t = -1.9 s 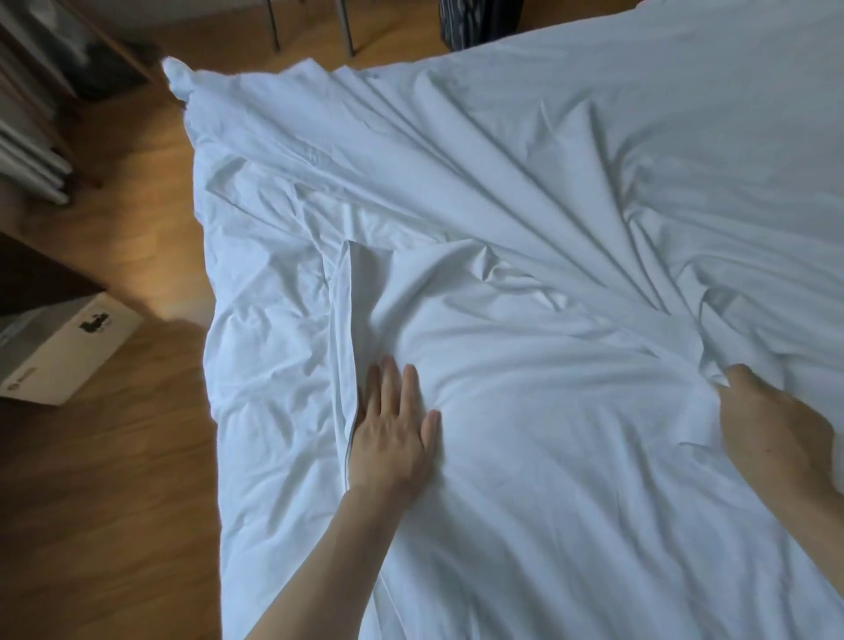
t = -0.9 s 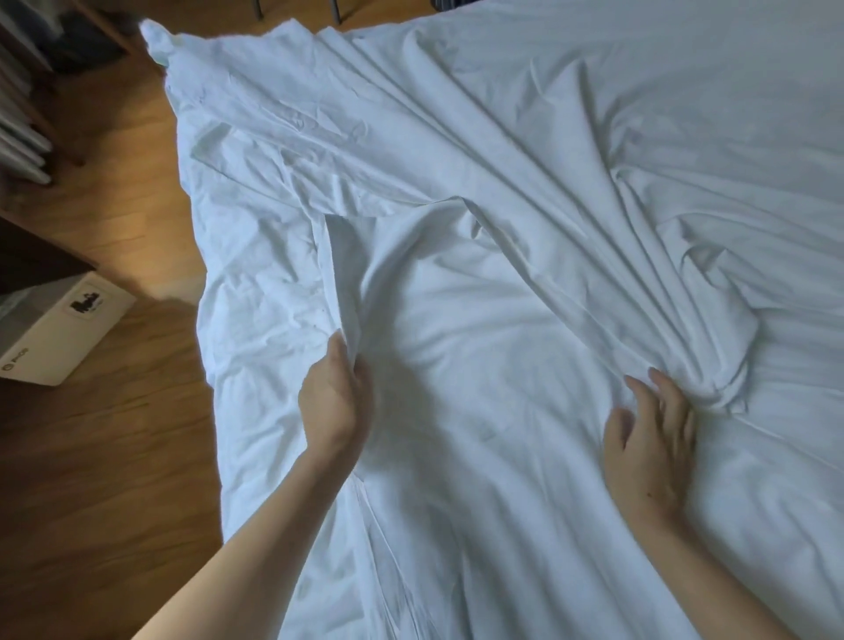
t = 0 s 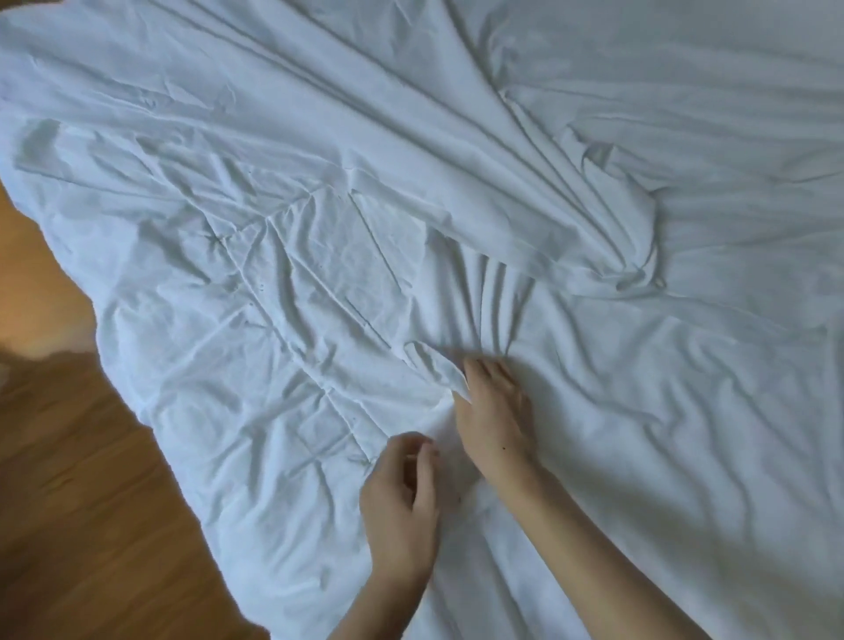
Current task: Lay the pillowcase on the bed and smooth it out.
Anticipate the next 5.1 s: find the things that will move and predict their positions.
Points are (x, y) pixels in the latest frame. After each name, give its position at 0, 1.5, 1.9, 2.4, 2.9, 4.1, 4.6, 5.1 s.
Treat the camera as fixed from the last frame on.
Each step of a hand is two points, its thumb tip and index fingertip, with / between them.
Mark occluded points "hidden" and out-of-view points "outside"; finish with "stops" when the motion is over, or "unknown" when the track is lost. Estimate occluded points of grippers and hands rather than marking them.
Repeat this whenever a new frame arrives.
large white cotton sheet: (580, 238) (680, 264) (707, 325) (757, 358) (794, 241) (594, 190) (766, 169) (645, 172)
left hand: (428, 446)/(438, 449) (438, 244)/(456, 200) (621, 306)/(647, 267) (584, 299)/(583, 294) (546, 364)/(556, 335) (471, 249)/(455, 271) (662, 223)/(624, 265) (563, 321)/(568, 287)
right hand: (458, 401)/(465, 388) (636, 525)/(650, 493) outside outside outside (585, 369)/(597, 374) outside (565, 423)/(573, 372)

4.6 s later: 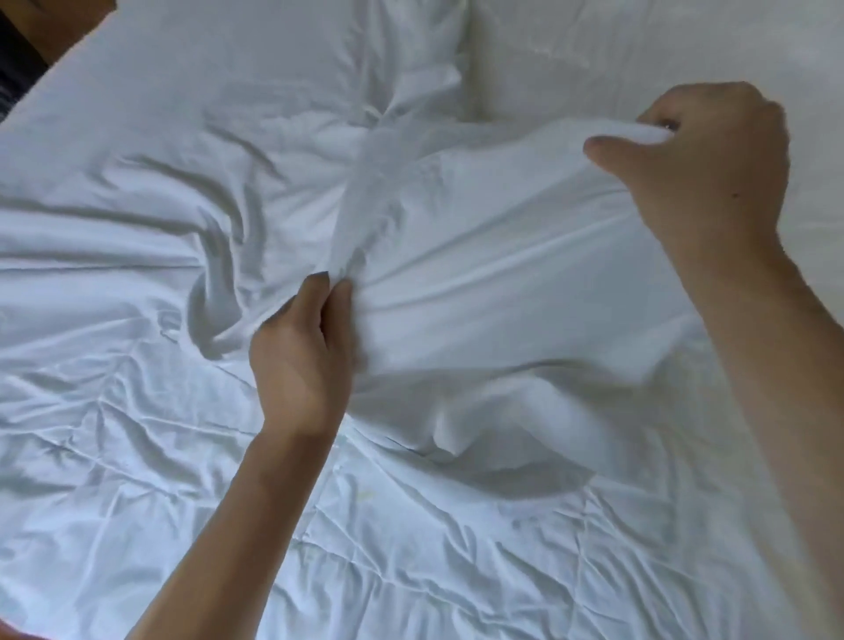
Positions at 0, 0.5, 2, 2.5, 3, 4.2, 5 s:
large white cotton sheet: (356, 224) (346, 218) (430, 249) (449, 275) (636, 224) (532, 233) (576, 242)
left hand: (333, 280)/(323, 323) (354, 355)/(346, 326) (502, 389)/(510, 385) (598, 322)/(609, 331) outside (788, 541)/(805, 518) (596, 320)/(611, 315)
right hand: (600, 128)/(630, 149) (419, 413)/(405, 372) (580, 487)/(571, 476) (604, 428)/(594, 418) (840, 435)/(817, 434) outside (727, 503)/(715, 424)

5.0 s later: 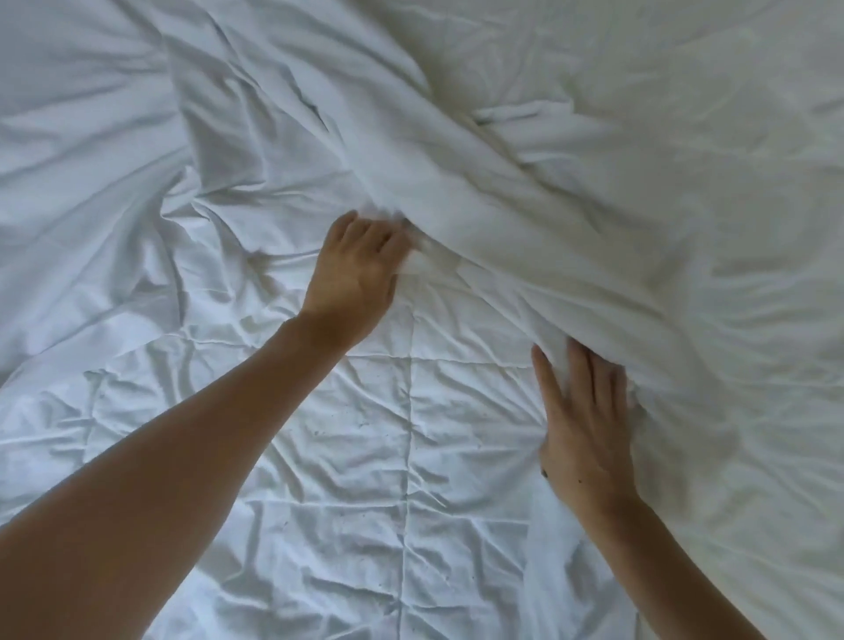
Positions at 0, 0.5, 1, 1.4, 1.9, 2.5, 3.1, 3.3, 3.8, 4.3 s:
large white cotton sheet: (316, 158) (313, 219) (256, 284) (284, 332) (274, 309) outside (206, 143) (223, 25) (274, 51) (228, 44)
left hand: (374, 258)/(398, 246) (264, 535)/(272, 514) (275, 560)/(267, 508) outside outside (483, 508)/(498, 466) (293, 313)/(297, 287) (354, 300)/(349, 249) (279, 254)/(259, 187) (107, 210)/(100, 221)
right hand: (573, 431)/(547, 347) (841, 347)/(796, 278) (524, 458)/(512, 389) (511, 500)/(503, 519) outside/(510, 631) (450, 522)/(402, 530) outside outside (535, 314)/(559, 257) (539, 298)/(549, 256)

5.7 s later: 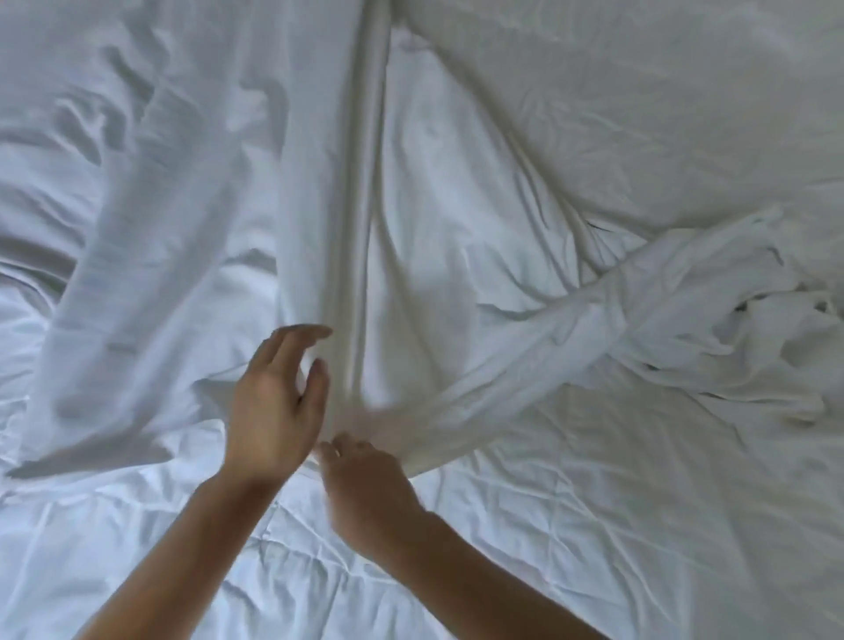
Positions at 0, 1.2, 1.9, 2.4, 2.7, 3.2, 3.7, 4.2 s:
large white cotton sheet: (316, 251) (412, 304) (486, 302) (485, 264) (439, 196) (375, 191) (350, 145) (350, 80)
left hand: (316, 362)/(328, 329) (334, 432)/(335, 424) (553, 244)/(556, 210) (558, 206)/(527, 189) (500, 254)/(477, 230) (436, 182)/(432, 156) (387, 143)/(381, 114) (391, 136)/(383, 114)
right hand: (340, 504)/(326, 468) (657, 386)/(670, 358) (638, 212)/(651, 175) (766, 142)/(775, 139) (666, 293)/(654, 292) (451, 196)/(482, 163) (444, 169)/(470, 147) (421, 74)/(458, 55)

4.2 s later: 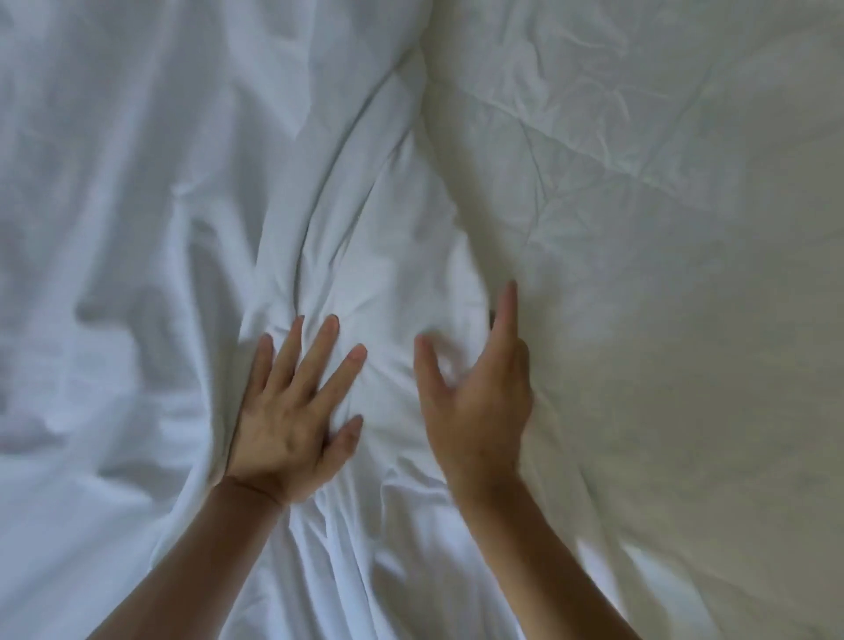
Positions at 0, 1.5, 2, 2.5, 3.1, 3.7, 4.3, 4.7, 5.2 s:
large white cotton sheet: (290, 317) (365, 260) (299, 280) (303, 263) (353, 222) (375, 240) (367, 376) stops
left hand: (366, 402)/(360, 340) (463, 121)/(458, 167) (423, 223)/(379, 201) (393, 309)/(397, 286) (429, 282)/(429, 278) (466, 369)/(441, 297) (489, 461)/(426, 365) outside outside
right hand: (429, 329)/(512, 282) outside (463, 378)/(451, 356) (446, 109)/(492, 109) outside outside (698, 495)/(741, 419) outside outside

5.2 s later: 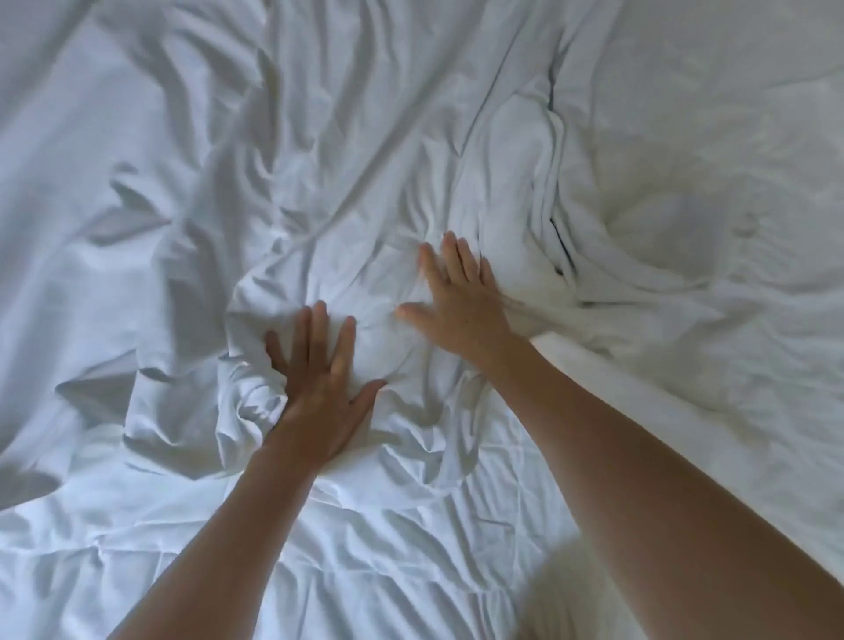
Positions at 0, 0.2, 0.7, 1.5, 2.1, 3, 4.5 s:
large white cotton sheet: (316, 224) (329, 224) (330, 225) (351, 284) (540, 307) (570, 386) (559, 390)
left hand: (379, 379)/(345, 328) (377, 389)/(339, 337) (480, 505)/(471, 480) (677, 545)/(695, 520) outside outside outside
right hand: (396, 306)/(424, 246) (454, 383)/(466, 311) (565, 492)/(572, 451) (717, 431)/(714, 435) outside outside outside

